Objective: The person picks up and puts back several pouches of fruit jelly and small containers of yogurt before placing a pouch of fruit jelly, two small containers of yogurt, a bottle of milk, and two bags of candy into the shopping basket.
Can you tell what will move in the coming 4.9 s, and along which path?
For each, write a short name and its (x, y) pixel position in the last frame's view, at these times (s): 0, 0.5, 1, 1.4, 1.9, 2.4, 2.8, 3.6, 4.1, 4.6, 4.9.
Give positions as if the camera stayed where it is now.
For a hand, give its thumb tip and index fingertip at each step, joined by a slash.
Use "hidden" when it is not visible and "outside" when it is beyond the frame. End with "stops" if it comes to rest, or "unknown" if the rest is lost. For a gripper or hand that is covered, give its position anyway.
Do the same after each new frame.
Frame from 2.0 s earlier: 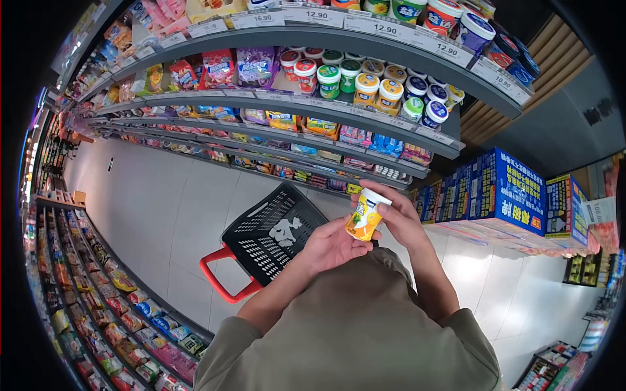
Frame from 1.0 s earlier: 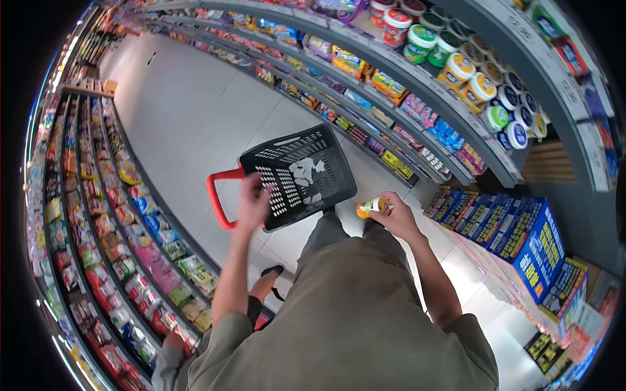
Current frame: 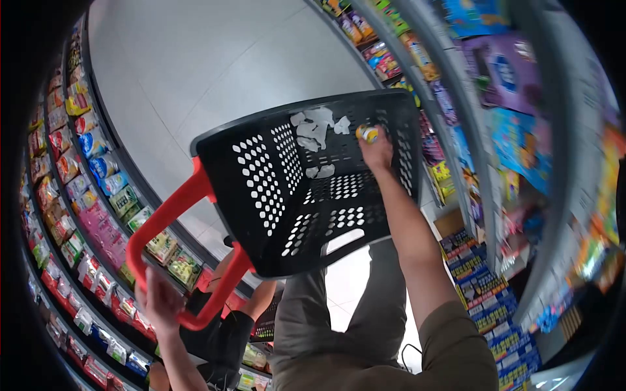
yellow gum container with white lid: (367, 134) (365, 108) stops
black shopping basket with red handle: (308, 181) (305, 154) (334, 209) (336, 218) (344, 211) (339, 186) stops
left hand: (145, 270)/(159, 283) (143, 279)/(157, 276) (154, 271)/(168, 278) (160, 279)/(171, 275) (189, 320)/(157, 309) (310, 325)/(300, 318) (306, 311)/(300, 299) (365, 342)/(355, 336) (378, 374)/(370, 362) unknown
right hand: (362, 139)/(377, 125) (357, 112)/(373, 101) (391, 258)/(390, 256) (414, 375)/(416, 361) (432, 379)/(436, 367) outside/(467, 388) unknown

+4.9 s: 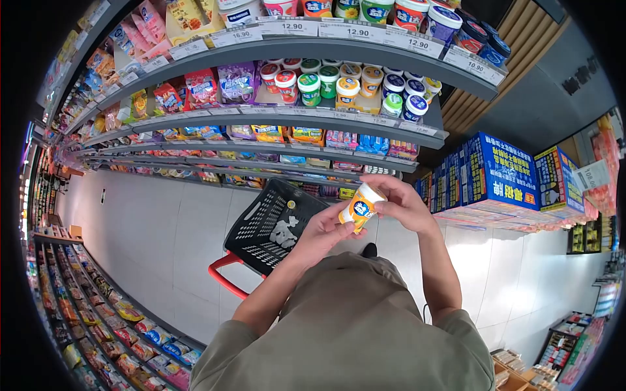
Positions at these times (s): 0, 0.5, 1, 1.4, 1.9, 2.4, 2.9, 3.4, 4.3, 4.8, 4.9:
orange gum container with white lid: (360, 208) (357, 234) (355, 236) (329, 238) (296, 215) (297, 210) (242, 204) stops
black shopping basket with red handle: (273, 226) (273, 226) (276, 233) (278, 236) (273, 236) (268, 233) (276, 233) (267, 234) (224, 231) (224, 226) (221, 226)
left hand: (352, 223)/(359, 204) (363, 248)/(355, 227) (226, 274)/(215, 272) (217, 268)/(211, 269) (217, 271)/(215, 273) (217, 276)/(219, 280) (220, 271)/(224, 274) (207, 267)/(211, 274) (180, 274)/(188, 277) stops
right hand: (375, 205)/(364, 181) (372, 226)/(363, 216) (348, 243)/(354, 227) (324, 242)/(333, 226) (292, 217)/(295, 208) (296, 215)/(298, 204) (291, 232)/(295, 230) (340, 252)/(342, 252) (317, 227)/(321, 224) (251, 175)/(249, 170) (251, 117)/(257, 108)

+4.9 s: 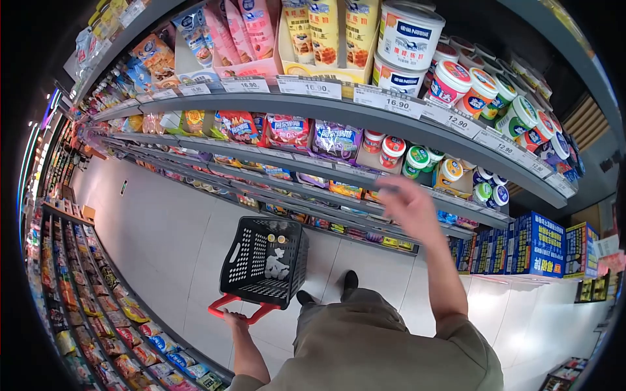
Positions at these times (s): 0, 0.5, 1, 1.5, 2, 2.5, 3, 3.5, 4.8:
red gum container with white lid: (391, 152) (391, 150) (344, 206) (259, 278) (233, 286) (241, 284) (264, 242) (279, 237) (250, 229)
black shopping basket with red handle: (264, 262) (253, 256) (249, 255) (249, 255) (249, 255) (249, 255) (247, 255) (244, 250) (246, 247)
left hand: (222, 308)/(231, 311) (206, 293)/(212, 301) (189, 283)/(190, 286) (240, 288)/(250, 274) (221, 287)/(238, 288) (216, 288)/(214, 280) (195, 282)/(191, 278) (194, 282)/(193, 285) (196, 278)/(204, 283)
right hand: (379, 201)/(379, 187) (379, 154)/(395, 134) (340, 198)/(353, 187) (247, 261)/(260, 263) (226, 276)/(228, 267) (244, 281)/(251, 273) (264, 247)/(274, 235) (281, 241)/(289, 236) (288, 262)/(292, 266)

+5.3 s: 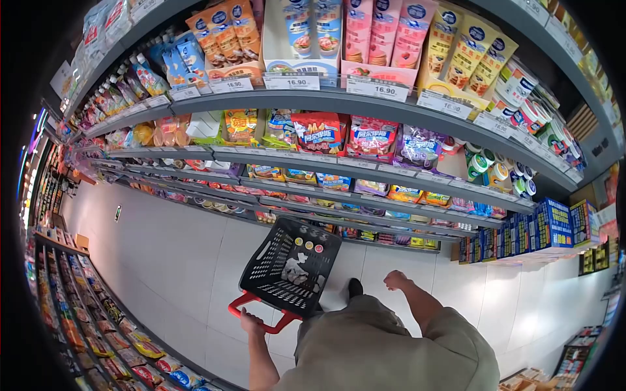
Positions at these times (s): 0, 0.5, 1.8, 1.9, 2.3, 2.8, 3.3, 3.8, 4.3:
black shopping basket with red handle: (291, 267) (265, 272) (253, 269) stops
left hand: (242, 308)/(247, 315) (214, 311)/(220, 319) (219, 317)/(223, 320) (226, 318)/(229, 322) (294, 319)/(297, 321) (306, 292)/(307, 294) (311, 307)/(311, 310) stops
right hand: (387, 288)/(389, 286) (367, 288)/(367, 289) (388, 275)/(387, 277) (391, 273)/(391, 275) (379, 243)/(377, 242) (456, 153)/(449, 150) (421, 134)/(418, 132) (402, 125)/(401, 127) (389, 129)/(391, 126)

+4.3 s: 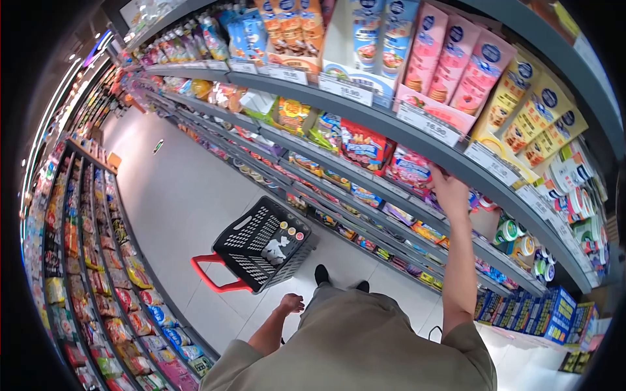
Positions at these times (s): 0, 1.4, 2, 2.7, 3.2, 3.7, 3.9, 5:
pink strawberry candy bag: (411, 169) (387, 253) (378, 253) (286, 257) (270, 237) (276, 232) stops
left hand: (303, 298)/(303, 301) (359, 279)/(369, 252) (350, 280)/(357, 255) (263, 283)/(263, 277) (241, 324)/(246, 328) (264, 350)/(269, 353) (257, 341)/(262, 345) (263, 312)/(265, 313)
right hand: (432, 167)/(435, 163) (410, 235)/(404, 240) (397, 234)/(392, 238) (277, 254)/(280, 253) (265, 230)/(265, 229) (270, 228)/(269, 228) (266, 221)/(268, 222) (334, 251)/(333, 248)

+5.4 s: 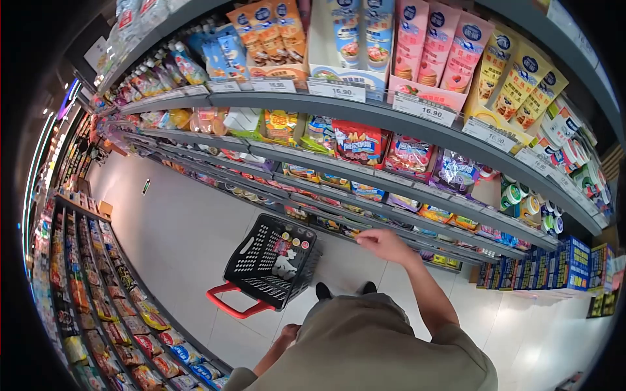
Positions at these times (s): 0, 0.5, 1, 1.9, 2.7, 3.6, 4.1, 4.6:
red cola candy bag: (358, 143) (358, 142) (341, 184) (316, 243) (313, 269) (261, 256) (273, 248) (269, 244)
left hand: (300, 328)/(301, 325) (298, 299)/(300, 301) (290, 261)/(298, 260) (292, 258)/(302, 250) (329, 274)/(336, 295) (217, 286)/(208, 282) (216, 289)/(212, 284) (217, 290)/(215, 289)
right hand: (362, 241)/(359, 237) (371, 145)/(377, 141) (355, 179)/(357, 192) (328, 233)/(331, 247) (338, 248)/(339, 257) (266, 257)/(269, 257) (276, 247)/(277, 247) (274, 244)/(275, 243)

